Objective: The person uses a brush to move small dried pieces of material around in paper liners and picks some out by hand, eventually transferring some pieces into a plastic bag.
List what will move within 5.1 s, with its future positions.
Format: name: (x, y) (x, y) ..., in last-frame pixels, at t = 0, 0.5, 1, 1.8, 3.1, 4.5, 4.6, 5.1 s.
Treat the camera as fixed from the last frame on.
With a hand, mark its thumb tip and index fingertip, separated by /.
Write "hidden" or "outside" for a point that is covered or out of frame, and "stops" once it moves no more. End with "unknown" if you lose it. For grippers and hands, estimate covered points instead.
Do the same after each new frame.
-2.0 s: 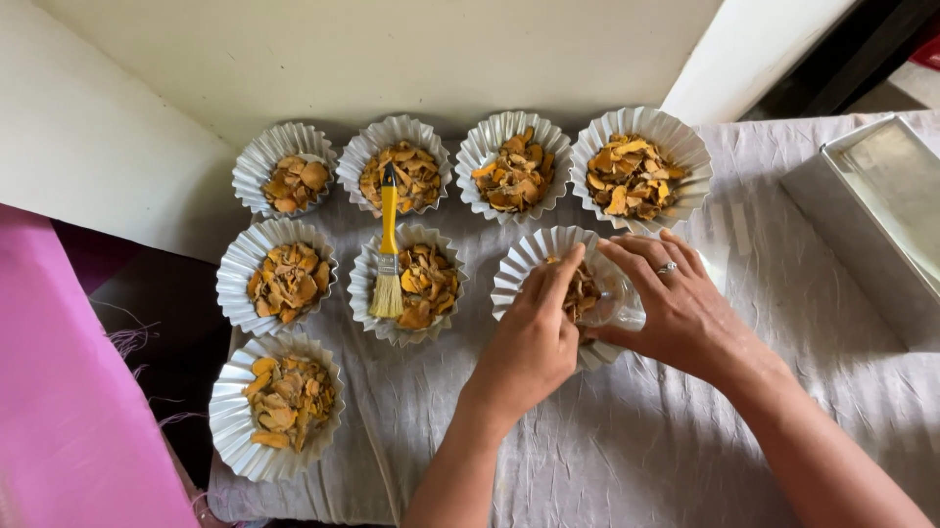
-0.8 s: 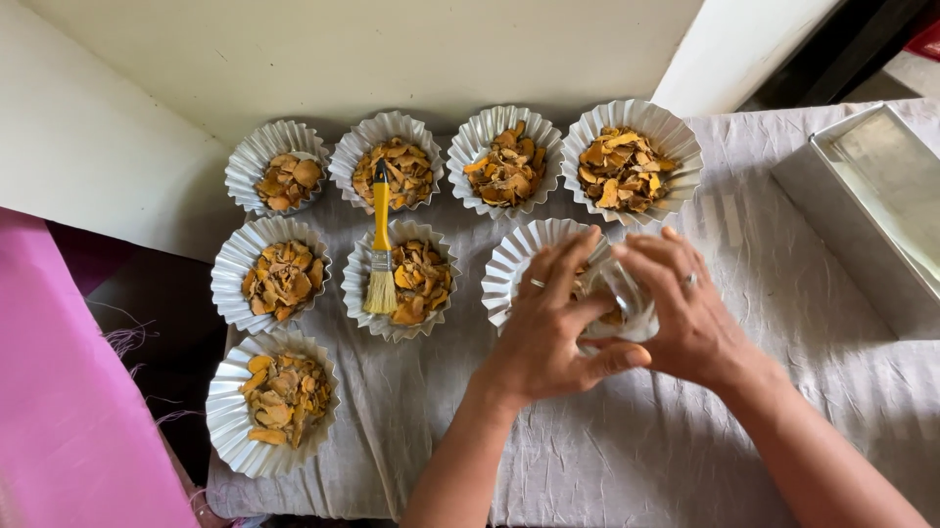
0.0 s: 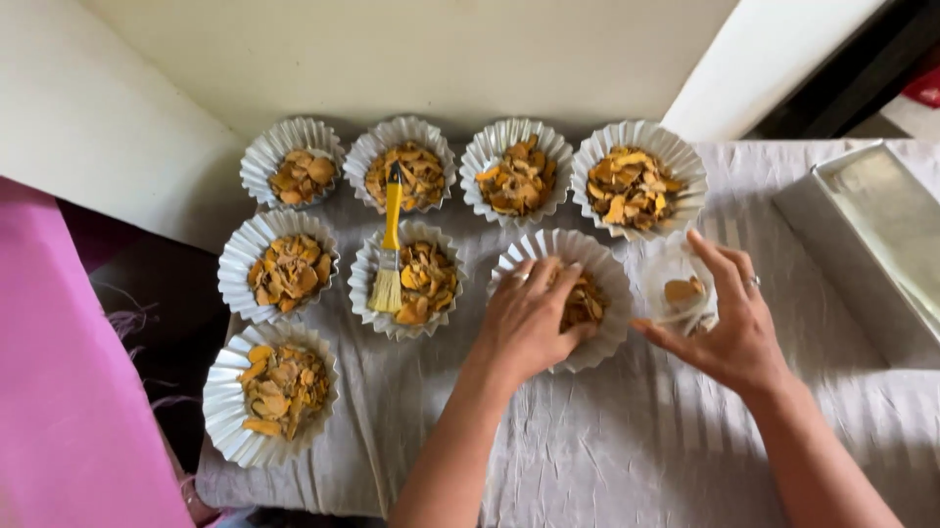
clear plastic zip bag: (679, 287) (666, 304) (656, 300) (651, 283) (624, 291) (645, 273) (644, 276) (647, 281)
bunch of dried orange slices: (579, 302) (565, 308) (574, 300) (563, 300) (582, 290) (641, 283) (640, 286) (649, 290)
left hand: (597, 332)/(576, 263) (569, 349)/(555, 279) (534, 309)/(550, 294) (559, 296)/(556, 265) (594, 298)/(616, 263) (599, 304)/(601, 280) (598, 305)/(602, 276) (612, 330)/(612, 270)
right hand: (642, 333)/(694, 236) (626, 352)/(654, 253) (617, 351)/(634, 248) (611, 334)/(619, 235) (580, 333)/(600, 229) (699, 284)/(699, 288) (701, 286)/(702, 290) (721, 299)/(720, 303)

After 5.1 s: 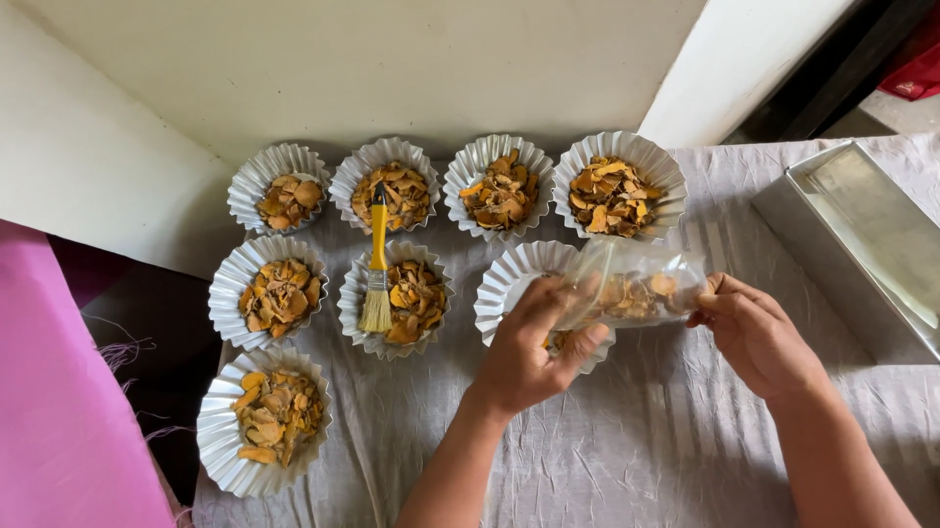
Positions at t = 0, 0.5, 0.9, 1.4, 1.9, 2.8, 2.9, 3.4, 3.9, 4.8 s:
clear plastic zip bag: (632, 286) (645, 295) (703, 293) (683, 298) (658, 306) (670, 306) (673, 308) (672, 312) (663, 305) (660, 304)
large fluted metal tin: (543, 305) (543, 305) (543, 305) (571, 310) stops
bunch of dried orange slices: (634, 295) (647, 292) (703, 297) (687, 301) (661, 309) hidden hidden hidden hidden (653, 307)
left hand: (598, 336)/(595, 278) (614, 346)/(619, 286) (516, 350)/(541, 298) (594, 348)/(580, 286) (589, 314)/(586, 279) (532, 336)/(572, 270) (529, 320)/(567, 276) (548, 316)/(564, 305) (567, 302)/(568, 297) (548, 345)/(558, 313)
right hand: (707, 300)/(706, 304) (618, 350)/(652, 238) (668, 341)/(716, 244) (651, 339)/(682, 253) (622, 344)/(653, 262) (637, 338)/(658, 264) (638, 342)/(656, 265) (623, 343)/(640, 270) (611, 334)/(642, 266) (615, 331)/(662, 259)

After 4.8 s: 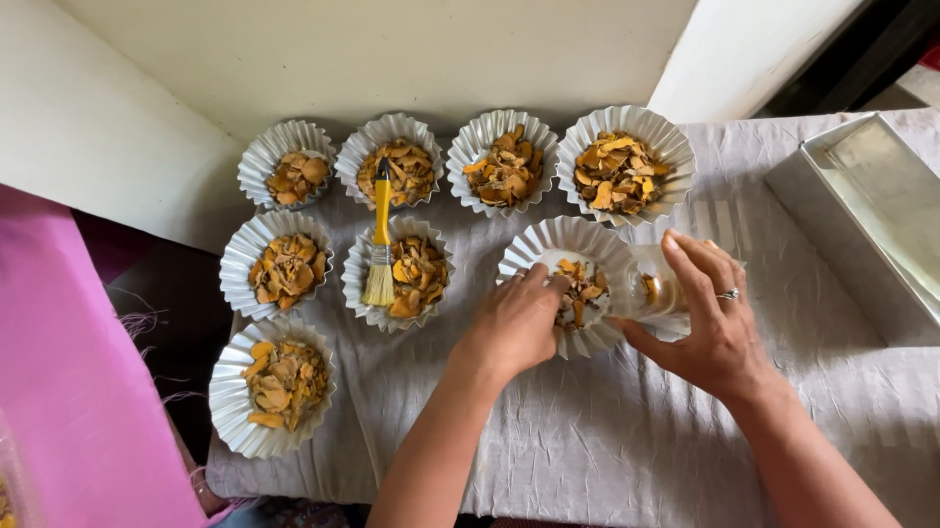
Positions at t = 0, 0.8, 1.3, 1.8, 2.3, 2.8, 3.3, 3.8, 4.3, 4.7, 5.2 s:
clear plastic zip bag: (661, 286) (671, 296) (655, 296) (647, 292) (646, 294) (685, 283) (716, 263) (712, 267) (679, 283) (665, 289) (648, 292)
bunch of dried orange slices: (654, 289) (657, 295) (643, 294) (617, 285) (622, 286) (677, 282) (713, 266) (709, 268) (679, 283) (665, 289) (635, 287)
left hand: (550, 327)/(561, 295) (547, 307)/(585, 256) (536, 303)/(564, 283) (614, 315)/(616, 246) (628, 301)/(629, 244) (612, 280)/(622, 236) (564, 298)/(592, 287) (550, 297)/(577, 267) (549, 296)/(563, 297) (568, 293)/(572, 287) (605, 291)/(622, 265)
right hand: (616, 314)/(663, 240) (628, 327)/(646, 257) (612, 327)/(632, 251) (609, 324)/(648, 242) (608, 317)/(646, 242) (635, 314)/(717, 235) (670, 290)/(762, 216) (665, 292)/(752, 220) (652, 314)/(692, 240) (634, 322)/(663, 248) (614, 315)/(653, 250)

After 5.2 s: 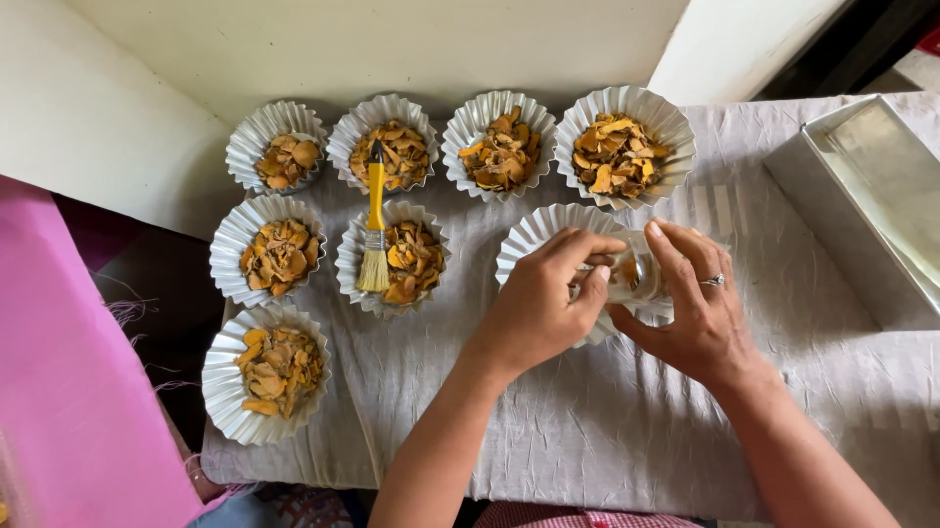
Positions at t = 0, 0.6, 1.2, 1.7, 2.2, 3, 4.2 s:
clear plastic zip bag: (646, 276) (679, 257) (675, 261) (675, 264) (657, 275) (661, 271) (675, 270)
bunch of dried orange slices: (633, 271) (676, 257) (671, 259) (669, 264) (647, 271) (651, 267) (668, 267)
left hand: (604, 275)/(622, 249) (539, 310)/(566, 279) (552, 275)/(568, 266) (554, 286)/(588, 263) (568, 277)/(575, 268) (537, 302)/(565, 285) (597, 296)/(582, 260)
right hand: (611, 299)/(652, 233) (640, 290)/(705, 214) (641, 295)/(697, 217) (643, 299)/(694, 222) (626, 310)/(663, 229) (631, 306)/(681, 224) (640, 306)/(700, 221)

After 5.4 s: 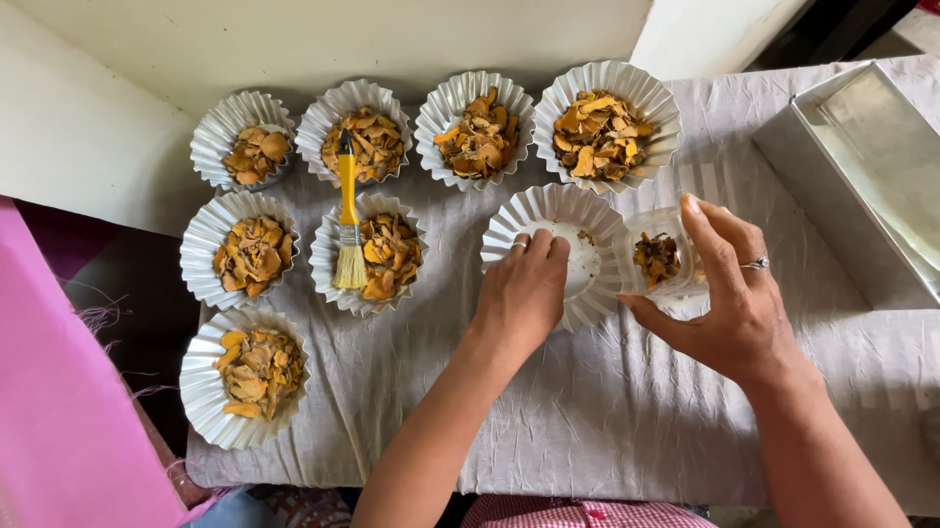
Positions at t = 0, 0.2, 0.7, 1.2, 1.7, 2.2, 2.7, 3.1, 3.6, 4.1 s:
clear plastic zip bag: (664, 261) (662, 263) (661, 263) (652, 273) (667, 254) (661, 263) (652, 278) (639, 279) (642, 294) (632, 334)
bunch of dried orange slices: (656, 258) (654, 260) (650, 261) (641, 269) (660, 251) (649, 258) (643, 274) (637, 272) (653, 299) (638, 353)
left hand: (524, 279)/(551, 270) (548, 287)/(554, 252) (544, 263)/(567, 262) (615, 263)/(651, 233) (528, 272)/(561, 254) (571, 270)/(577, 245) (630, 260)/(644, 243) (661, 315)/(623, 291) (647, 354)/(652, 278) (618, 342)/(613, 283)
right hand: (628, 295)/(689, 208) (627, 299)/(686, 211) (625, 301)/(683, 213) (624, 302)/(664, 220) (637, 289)/(698, 202) (628, 297)/(685, 210) (615, 303)/(666, 221) (622, 291)/(674, 229) (676, 274)/(653, 265) (657, 333)/(651, 316)

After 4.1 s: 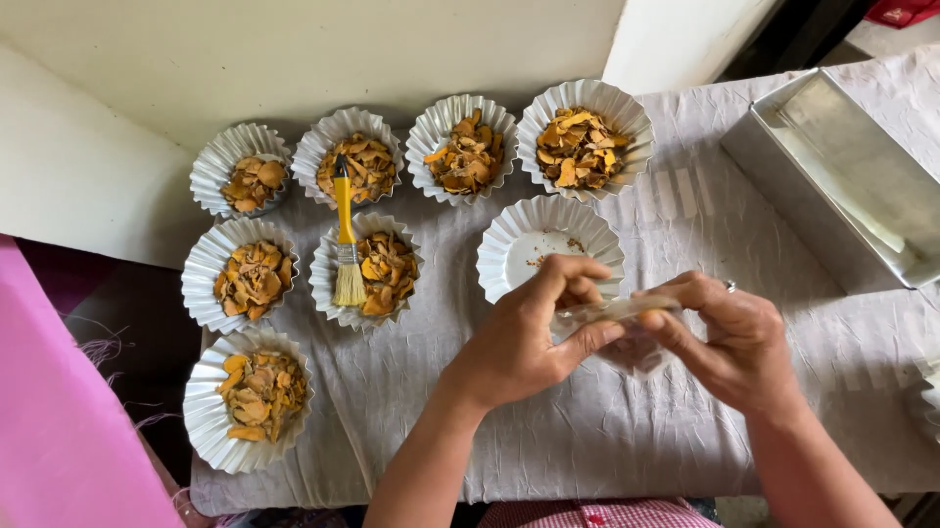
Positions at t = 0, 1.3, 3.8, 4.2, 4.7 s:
clear plastic zip bag: (624, 329) (521, 260) (800, 373) (776, 380) (789, 389)
large fluted metal tin: (549, 264) (549, 264) (521, 266) (525, 264) (547, 275)
small fluted metal tin of dried slices: (367, 271) (367, 271) (367, 271) (367, 271) (415, 299)
yellow-handled brush: (345, 235) (345, 235) (345, 235) (345, 235) (378, 273)
bunch of dried orange slices: (632, 346) (525, 265) (804, 380) (771, 381) (793, 396)
left hand: (612, 337)/(604, 282) (488, 279)/(482, 304) (529, 325)/(510, 298) (403, 333)/(389, 306) (449, 354)/(456, 334)
right hand: (648, 327)/(642, 312) (609, 297)/(640, 247) (868, 352)/(878, 308) (753, 355)/(770, 305) (573, 354)/(558, 322)

